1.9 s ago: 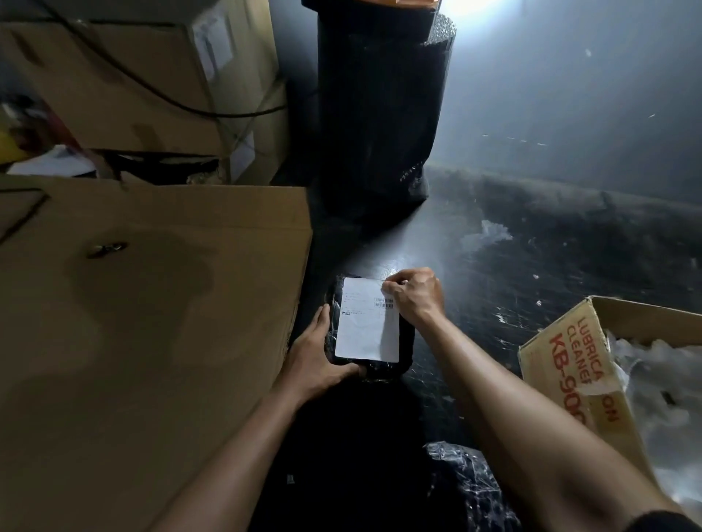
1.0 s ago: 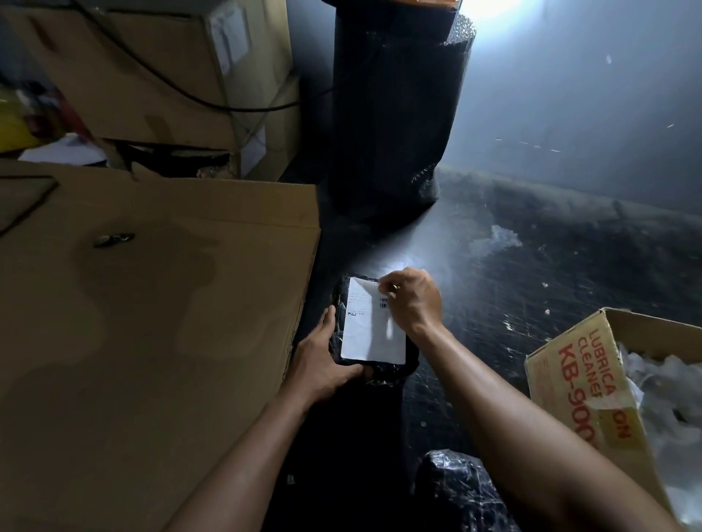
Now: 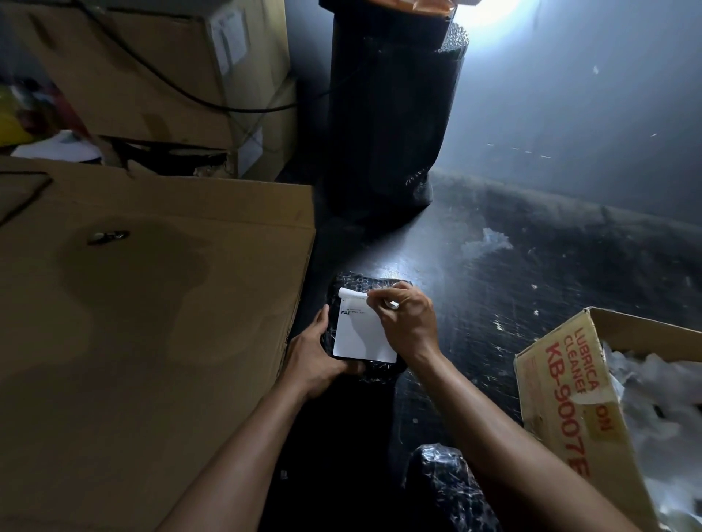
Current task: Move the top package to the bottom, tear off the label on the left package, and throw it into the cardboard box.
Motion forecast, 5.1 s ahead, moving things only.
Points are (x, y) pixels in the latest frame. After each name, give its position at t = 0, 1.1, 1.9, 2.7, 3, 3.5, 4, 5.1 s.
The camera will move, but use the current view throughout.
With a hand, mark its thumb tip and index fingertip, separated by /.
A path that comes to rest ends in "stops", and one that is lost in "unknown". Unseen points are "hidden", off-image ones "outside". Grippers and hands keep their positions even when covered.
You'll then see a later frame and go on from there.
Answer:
white barcode shipping label: (363, 327) (360, 332) (371, 335) (390, 304) (429, 336) (635, 396) outside outside
left hand: (366, 367)/(323, 302) (369, 367)/(327, 302) (369, 373)/(326, 302) (371, 373)/(326, 301) (366, 351)/(335, 294) (484, 342)/(464, 285) outside/(663, 374) (643, 475)/(618, 408)
right hand: (367, 301)/(365, 297) (364, 305)/(362, 301) (383, 302)/(380, 297) (423, 265)/(423, 254) (454, 292)/(455, 291) (639, 357)/(657, 370) outside outside

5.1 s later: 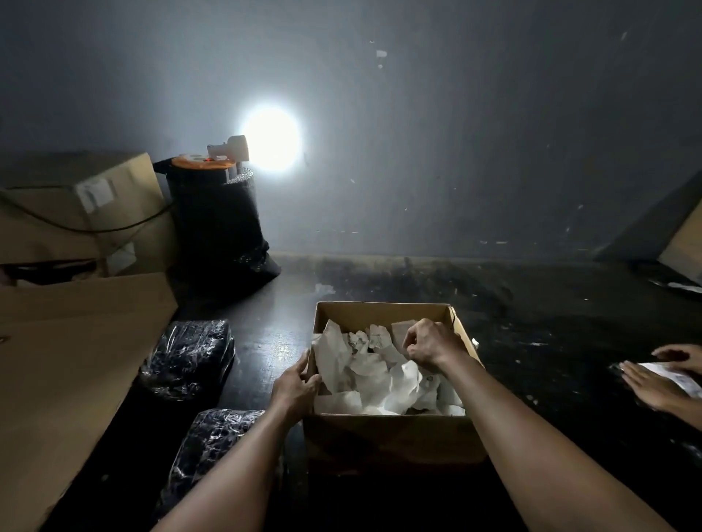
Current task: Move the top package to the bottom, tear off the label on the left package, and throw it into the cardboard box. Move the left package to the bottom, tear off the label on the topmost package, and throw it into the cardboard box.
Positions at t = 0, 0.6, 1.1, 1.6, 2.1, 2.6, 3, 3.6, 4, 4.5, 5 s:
black plastic-wrapped package: (189, 355) (189, 355) (189, 355) (191, 349) (204, 356) (203, 355) (177, 358) (146, 441) (159, 467) stops
black plastic-wrapped package: hidden hidden hidden hidden hidden hidden hidden (159, 363) (159, 363) (159, 363) (169, 351)
left hand: (319, 377)/(307, 344) (310, 359)/(294, 340) (200, 341)/(191, 330) (145, 354)/(129, 354) (162, 369)/(156, 336) (164, 373)/(156, 336) (122, 398)/(135, 349) (63, 507)/(99, 429) outside/(86, 449) (107, 415)/(112, 393) (148, 383)/(148, 364)
right hand: (410, 349)/(406, 348) (359, 348)/(370, 339) (240, 342)/(267, 338) (183, 362)/(215, 356) (184, 382)/(231, 329) (177, 375)/(229, 328) (137, 397)/(185, 345) (89, 497)/(183, 420) (136, 509)/(205, 459) (124, 442)/(163, 404) (176, 381)/(195, 362)

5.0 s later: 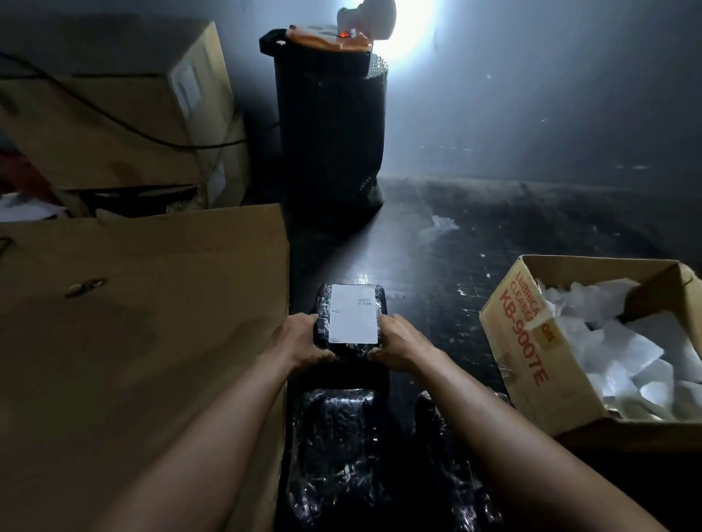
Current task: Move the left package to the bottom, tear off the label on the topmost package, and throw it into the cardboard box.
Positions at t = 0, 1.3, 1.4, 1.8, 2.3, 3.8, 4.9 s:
left hand: (340, 358)/(320, 329) (348, 351)/(311, 308) (348, 352)/(311, 308) (347, 352)/(311, 310) (347, 349)/(312, 310) (356, 347)/(312, 309) (353, 349)/(313, 311)
right hand: (371, 355)/(377, 329) (365, 293)/(361, 293) (363, 292)/(361, 291) (357, 293)/(353, 290) (350, 301)/(347, 297) (347, 307)/(345, 303) (354, 302)/(353, 298)

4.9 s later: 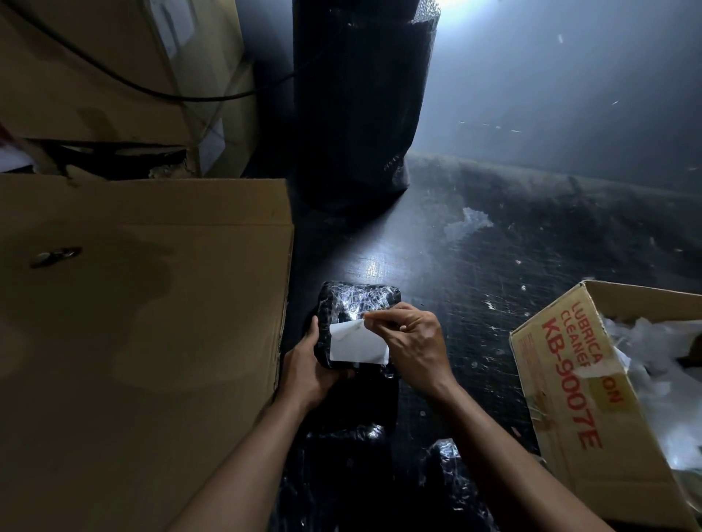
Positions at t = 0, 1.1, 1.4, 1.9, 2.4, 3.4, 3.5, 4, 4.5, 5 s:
white barcode shipping label: (358, 342) (365, 343) (365, 344) (370, 345) (379, 292) (631, 375) (670, 410) outside outside outside
left hand: (358, 369)/(314, 315) (361, 371)/(315, 314) (361, 371)/(314, 313) (365, 368)/(316, 313) (359, 370)/(309, 310) (565, 380)/(520, 305) (618, 401)/(570, 323) outside/(682, 401) (668, 438)/(644, 378) (669, 430)/(638, 375)
right hand: (366, 320)/(364, 314) (383, 321)/(381, 314) (381, 324)/(380, 317) (383, 327)/(382, 319) (402, 276)/(401, 261) outside outside outside outside outside

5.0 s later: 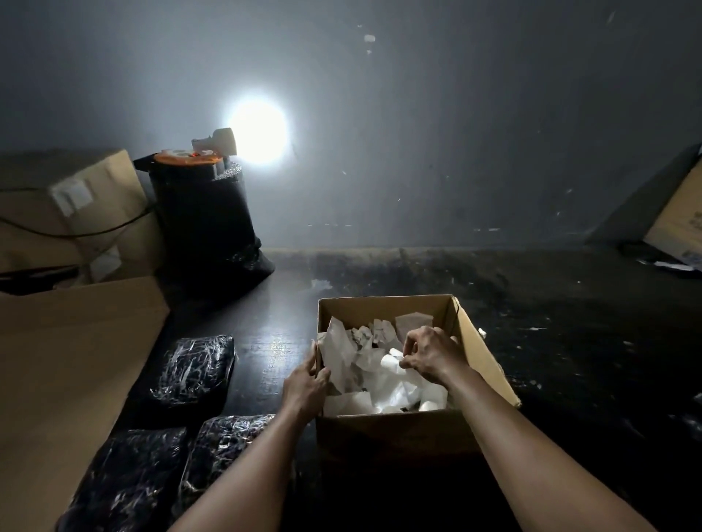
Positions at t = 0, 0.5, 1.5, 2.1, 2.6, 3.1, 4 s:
black plastic-wrapped package: (194, 371) (194, 371) (194, 371) (194, 363) (197, 366) (180, 366) (114, 465)
white barcode shipping label: (396, 370) (406, 401) stops
left hand: (328, 367)/(315, 339) (328, 366)/(317, 339) (190, 365)/(180, 354) (160, 384)/(156, 366) (176, 390)/(161, 349) (148, 396)/(141, 350) outside/(74, 443)
right hand: (397, 361)/(404, 357) (413, 363)/(409, 359) (226, 359)/(249, 346) (198, 388)/(217, 372) (179, 390)/(229, 339) (158, 401)/(214, 339) outside/(163, 434)

